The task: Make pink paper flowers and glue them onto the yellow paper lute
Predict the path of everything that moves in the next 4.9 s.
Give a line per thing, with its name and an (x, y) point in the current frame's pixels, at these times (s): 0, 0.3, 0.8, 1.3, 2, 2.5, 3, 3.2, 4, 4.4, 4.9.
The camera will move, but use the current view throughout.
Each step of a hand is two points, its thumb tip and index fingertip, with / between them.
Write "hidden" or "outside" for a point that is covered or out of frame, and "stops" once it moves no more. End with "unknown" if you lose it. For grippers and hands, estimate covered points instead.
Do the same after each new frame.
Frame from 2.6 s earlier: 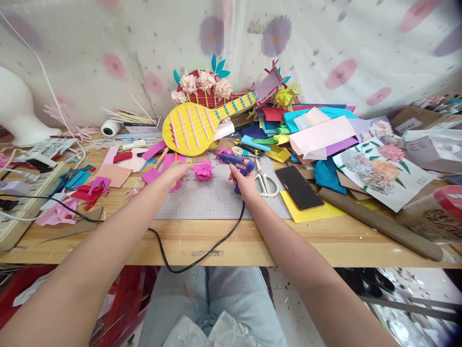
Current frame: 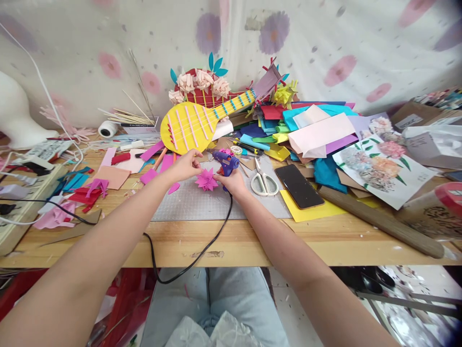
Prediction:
blue hot glue gun: (228, 162) (229, 162) (229, 162) (228, 162) (238, 161) (241, 161) (242, 162) (243, 163) (238, 163) (240, 165) (213, 159)
large pink paper flower: (206, 180) (206, 180) (208, 181) (210, 181) (211, 181) (214, 186) (182, 153) (167, 151) (172, 166) (166, 168) (176, 173)
left hand: (201, 172)/(203, 158) (201, 173)/(204, 158) (208, 179)/(206, 162) (210, 180)/(208, 164) (216, 180)/(209, 168) (217, 186)/(215, 175) (180, 151)/(181, 150) (164, 149)/(165, 147) (158, 157)/(171, 155) (159, 167)/(165, 160) (170, 167)/(178, 165)
right hand: (213, 176)/(219, 174) (213, 176)/(219, 173) (214, 176)/(219, 173) (214, 175)/(220, 173) (225, 168)/(230, 168) (229, 169)/(233, 170) (230, 169)/(233, 169) (230, 169)/(233, 169) (229, 170)/(231, 170) (231, 171)/(234, 174) (205, 165)/(210, 171)

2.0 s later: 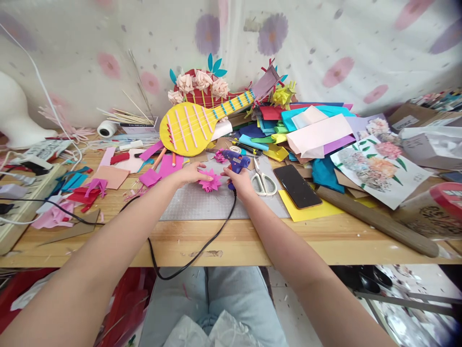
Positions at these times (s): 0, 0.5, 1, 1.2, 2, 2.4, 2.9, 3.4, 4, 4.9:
blue hot glue gun: (237, 161) (240, 161) (241, 162) (241, 164) (237, 163) (239, 165) (211, 159) (207, 172) stops
large pink paper flower: (210, 181) (213, 186) (181, 153) (167, 151) (171, 166) (165, 168) (176, 173) stops
left hand: (215, 180)/(208, 168) (216, 186)/(214, 175) (179, 151)/(180, 150) (163, 149)/(164, 147) (157, 157)/(170, 155) (159, 167)/(164, 160) (169, 167)/(177, 165) (168, 161)/(176, 162) (170, 162)/(180, 163) (170, 165)/(182, 164)
right hand: (224, 168)/(228, 168) (228, 170)/(232, 170) (229, 169)/(232, 169) (228, 170)/(232, 169) (228, 170)/(230, 170) (230, 171)/(233, 174) (204, 165)/(209, 171) (198, 178)/(207, 182) (198, 179)/(204, 180) (199, 176)/(203, 175)

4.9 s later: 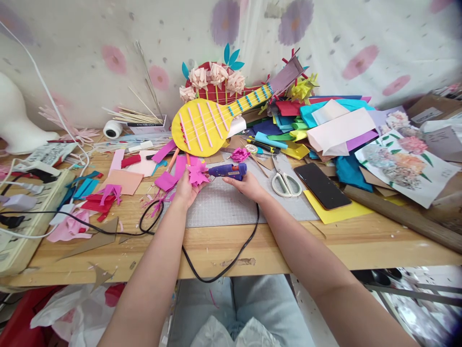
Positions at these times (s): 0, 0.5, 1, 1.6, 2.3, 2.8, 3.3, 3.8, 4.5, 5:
blue hot glue gun: (230, 172) (229, 173) (228, 173) (229, 172) (234, 168) (269, 159) (267, 158) (268, 161) stops
large pink paper flower: (196, 173) (197, 173) (198, 174) (197, 173) (197, 173) (195, 173) (178, 171) (176, 171) (150, 154) (110, 154)
yellow paper lute: (212, 123) (212, 123) (212, 123) (212, 123) (212, 123) (212, 123) (212, 123) (212, 123) (210, 124) (206, 133)
left hand: (188, 167)/(200, 166) (188, 167)/(200, 166) (190, 168)/(202, 167) (189, 167)/(199, 165) (190, 168)/(202, 165) (190, 170)/(198, 166) (166, 168)/(176, 163) (166, 168)/(175, 162) (138, 151)/(147, 144) (114, 148)/(109, 140)
right hand: (223, 179)/(224, 177) (222, 181)/(224, 183) (220, 180)/(226, 183) (222, 179)/(225, 179) (225, 174)/(230, 177) (261, 154)/(257, 158) (260, 161)/(262, 165) (260, 165)/(265, 167) (217, 144)/(224, 141) unknown

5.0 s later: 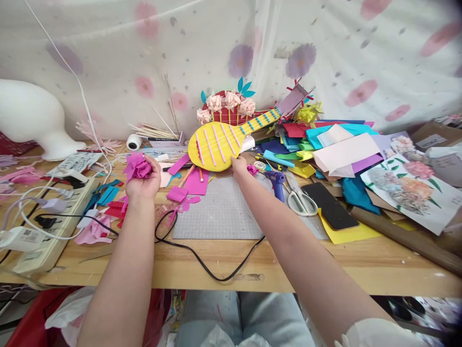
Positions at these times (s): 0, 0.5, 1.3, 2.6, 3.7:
large pink paper flower: (138, 167) (113, 159) (146, 169) (165, 179) (158, 179)
yellow paper lute: (220, 150) (215, 161) (240, 235) stops
left hand: (142, 162)/(139, 155) (104, 151)/(116, 147) (149, 158)/(149, 158) (169, 183)/(168, 167) (159, 175)/(141, 159)

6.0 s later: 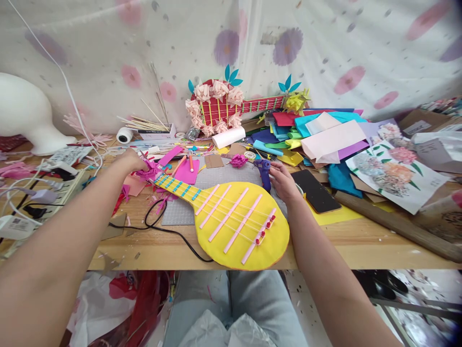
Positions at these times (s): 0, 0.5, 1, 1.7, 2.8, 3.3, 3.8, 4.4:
large pink paper flower: (149, 170) (149, 170) (146, 170) (146, 170) (107, 139) (107, 73) (144, 27) outside
yellow paper lute: (227, 217) (227, 216) (227, 218) (227, 216) (207, 189) (189, 172) (198, 143) (204, 102)
left hand: (151, 172)/(133, 157) (151, 172)/(125, 149) (154, 160)/(147, 139) (182, 201)/(196, 189) (166, 176)/(178, 161) (146, 138)/(146, 111) (158, 158)/(165, 157) (180, 174)/(182, 175)
right hand: (270, 168)/(270, 165) (270, 168)/(272, 165) (272, 168)/(273, 164) (284, 169)/(285, 166) (255, 157)/(249, 159) (234, 174)/(230, 167) (237, 160)/(236, 155) (230, 128)/(234, 123)

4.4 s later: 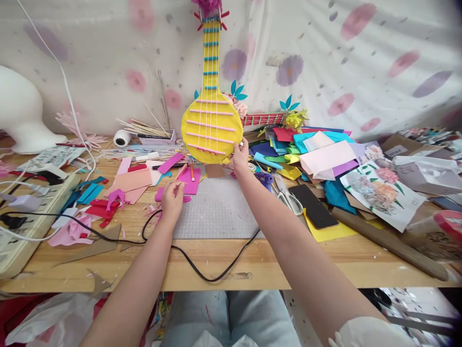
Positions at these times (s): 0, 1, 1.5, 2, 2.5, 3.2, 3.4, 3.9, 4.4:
large pink paper flower: (209, 6) (202, 28) (206, 34) (206, 34) (206, 34) (206, 34) (206, 34) (206, 34) hidden
small magenta paper flower: (241, 172) (241, 172) (241, 172) (241, 172) (237, 177) (230, 184) (232, 182) (225, 187) (220, 186)
yellow paper lute: (212, 113) (211, 120) stops
left hand: (182, 183)/(185, 184) (162, 177)/(165, 176) (170, 177)/(170, 180) (165, 181)/(171, 188) (160, 181)/(162, 184) (185, 186)/(185, 185) (197, 189)/(196, 193) (230, 196)/(220, 174) (224, 195)/(218, 177)
right hand: (235, 140)/(238, 135) (229, 150)/(237, 140) (252, 179)/(249, 173) (240, 190)/(241, 177) (233, 172)/(232, 157) (224, 190)/(233, 171) (227, 185)/(236, 170) (231, 179)/(225, 180) (235, 177)/(234, 178)

